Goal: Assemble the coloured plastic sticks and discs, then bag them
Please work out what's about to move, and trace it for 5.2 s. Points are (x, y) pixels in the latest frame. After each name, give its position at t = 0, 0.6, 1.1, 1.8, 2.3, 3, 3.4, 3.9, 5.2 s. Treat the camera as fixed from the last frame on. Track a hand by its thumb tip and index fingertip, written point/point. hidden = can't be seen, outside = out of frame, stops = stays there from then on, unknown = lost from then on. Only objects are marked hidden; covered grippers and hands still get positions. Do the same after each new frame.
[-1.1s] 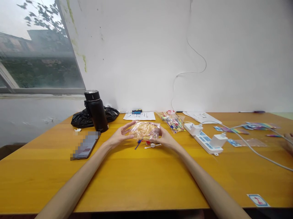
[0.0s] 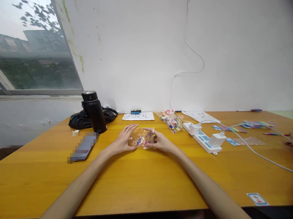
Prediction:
clear plastic bag: (141, 137) (131, 124) (125, 126) (119, 124) stops
green plastic stick: hidden (153, 138) (153, 138) (153, 138) (153, 137) (153, 132) (149, 130) (143, 142) (145, 138)
green plastic disc: hidden hidden hidden hidden (153, 137) (151, 134) (149, 132) (144, 138) (145, 137)
left hand: (137, 147)/(140, 125) (130, 133)/(125, 120) (124, 131)/(122, 123) (126, 132)/(127, 130) (125, 134)/(125, 127) (128, 134)/(133, 131) (140, 137)/(142, 131) (143, 137)/(145, 141) (142, 136)/(145, 136)
right hand: (146, 146)/(144, 129) (152, 132)/(148, 129) (151, 134)/(148, 132) (151, 135)/(148, 135) (157, 136)/(149, 136) (156, 133)/(153, 132) (150, 131)/(150, 129) (146, 132)/(147, 136) (145, 140)/(139, 130)

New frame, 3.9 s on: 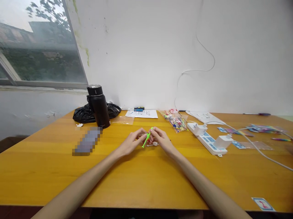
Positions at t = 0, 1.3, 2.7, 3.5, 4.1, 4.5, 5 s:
green plastic stick: (147, 139) (150, 136) (148, 137) (147, 140) (149, 141) (150, 143) (149, 147)
left hand: (148, 135)/(149, 138) (146, 134)/(149, 134) (145, 132)/(146, 134) (146, 135)/(148, 140) (148, 137)/(150, 143) (148, 139)/(150, 143) (148, 143)/(149, 146)
right hand: (151, 130)/(151, 134) (149, 138)/(144, 127) (147, 138)/(144, 132) (146, 142)/(144, 137) (146, 142)/(148, 142) (147, 142)/(146, 142) (146, 148)/(145, 145)

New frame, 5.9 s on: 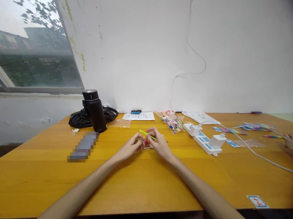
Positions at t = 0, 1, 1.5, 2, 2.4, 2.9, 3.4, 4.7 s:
green plastic stick: (147, 134) (143, 136) (137, 133) (148, 125) (157, 124) (147, 127) stops
green plastic disc: hidden (141, 136) (138, 136) (134, 136) (132, 136) (132, 135) (133, 135) (162, 130)
left hand: (144, 141)/(145, 142) (141, 133)/(141, 137) (137, 130)/(134, 132) (136, 136)/(137, 133) (137, 138)/(138, 134) (137, 137)/(137, 135) (138, 136)/(136, 133) (134, 138)/(139, 134)
right hand: (147, 136)/(147, 134) (144, 138)/(145, 136) (141, 141)/(141, 144) (150, 132)/(150, 135) (160, 130)/(159, 130) (154, 127)/(154, 127) (158, 125)/(156, 125) (162, 131)/(163, 130)

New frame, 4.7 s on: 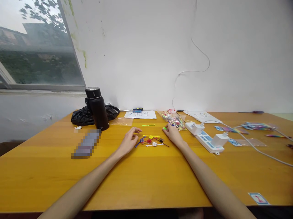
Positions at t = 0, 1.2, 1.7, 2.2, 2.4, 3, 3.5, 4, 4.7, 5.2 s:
yellow plastic stick: (152, 136) (149, 129) (143, 132) (136, 137) (136, 136) (142, 130) (144, 125) (149, 129) (147, 127) (147, 127)
yellow plastic disc: (151, 137) hidden (143, 133) (134, 131) (133, 134) (132, 130) (131, 130) (131, 132) (133, 133) (149, 127)
left hand: (137, 136)/(142, 133) (139, 134)/(143, 131) (145, 135)/(145, 136) (136, 128)/(137, 134) (135, 127)/(135, 132) (139, 129)/(137, 133) (138, 128)/(137, 130) (137, 130)/(136, 132) (136, 129)/(139, 131) (143, 135)/(146, 129)
right hand: (164, 129)/(165, 129) (150, 130)/(149, 131) (144, 134)/(143, 133) (139, 143)/(138, 143) (140, 138)/(137, 138) (147, 130)/(146, 129) (152, 126)/(153, 128) (156, 128)/(155, 129) (152, 128)/(148, 129) (143, 139)/(141, 135)

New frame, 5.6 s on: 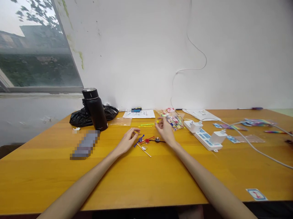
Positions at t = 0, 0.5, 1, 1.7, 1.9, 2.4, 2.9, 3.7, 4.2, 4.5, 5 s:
yellow plastic disc: (158, 121) (164, 130) stops
red plastic stick: (148, 139) (148, 139) (148, 139) (144, 138) (143, 137) (146, 132) (143, 134) (142, 137) (141, 137) (140, 130) (141, 132)
red plastic disc: (147, 141) (147, 141) (147, 141) (146, 140) (145, 140) (147, 133) (142, 133) (141, 136) (140, 137) (134, 132) hidden
left hand: (139, 133)/(141, 132) (141, 137)/(143, 136) (142, 140)/(143, 139) (138, 137)/(140, 139) (138, 136)/(140, 138) (144, 138)/(144, 134) (143, 134)/(144, 135) (142, 135)/(144, 140) (140, 134)/(142, 141) (136, 128)/(137, 132) (139, 131)/(136, 132)
right hand: (157, 124)/(157, 121) (163, 131)/(166, 131) (150, 134)/(150, 134) (144, 138)/(145, 143) (144, 136)/(145, 141) (146, 129)/(146, 132) (143, 133)/(142, 133) (142, 136)/(144, 138) (144, 139)/(145, 141) (142, 132)/(140, 132) (145, 130)/(144, 129)

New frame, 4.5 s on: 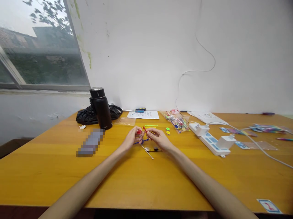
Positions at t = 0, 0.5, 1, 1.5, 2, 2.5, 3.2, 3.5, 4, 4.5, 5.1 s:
red plastic disc: (139, 132) hidden hidden hidden hidden (135, 133) (137, 134) (140, 132) (149, 129) (165, 121) hidden
left hand: (141, 128)/(141, 133) (144, 131)/(141, 132) (142, 130)/(139, 131) (142, 132)/(139, 133) (137, 131)/(136, 130) (136, 135)/(138, 131) (139, 137)/(141, 129) (144, 134)/(144, 129) (141, 131)/(144, 130) (144, 138)/(148, 138) (144, 139)/(148, 139)
right hand: (147, 133)/(145, 133) (150, 130)/(148, 129) (152, 129)/(152, 134) (151, 131)/(151, 132) (153, 130)/(153, 130) (154, 128)/(153, 127) (145, 133)/(142, 131) (143, 137)/(140, 129) (146, 131)/(149, 130) (163, 121)/(163, 120) (171, 129)/(173, 130)

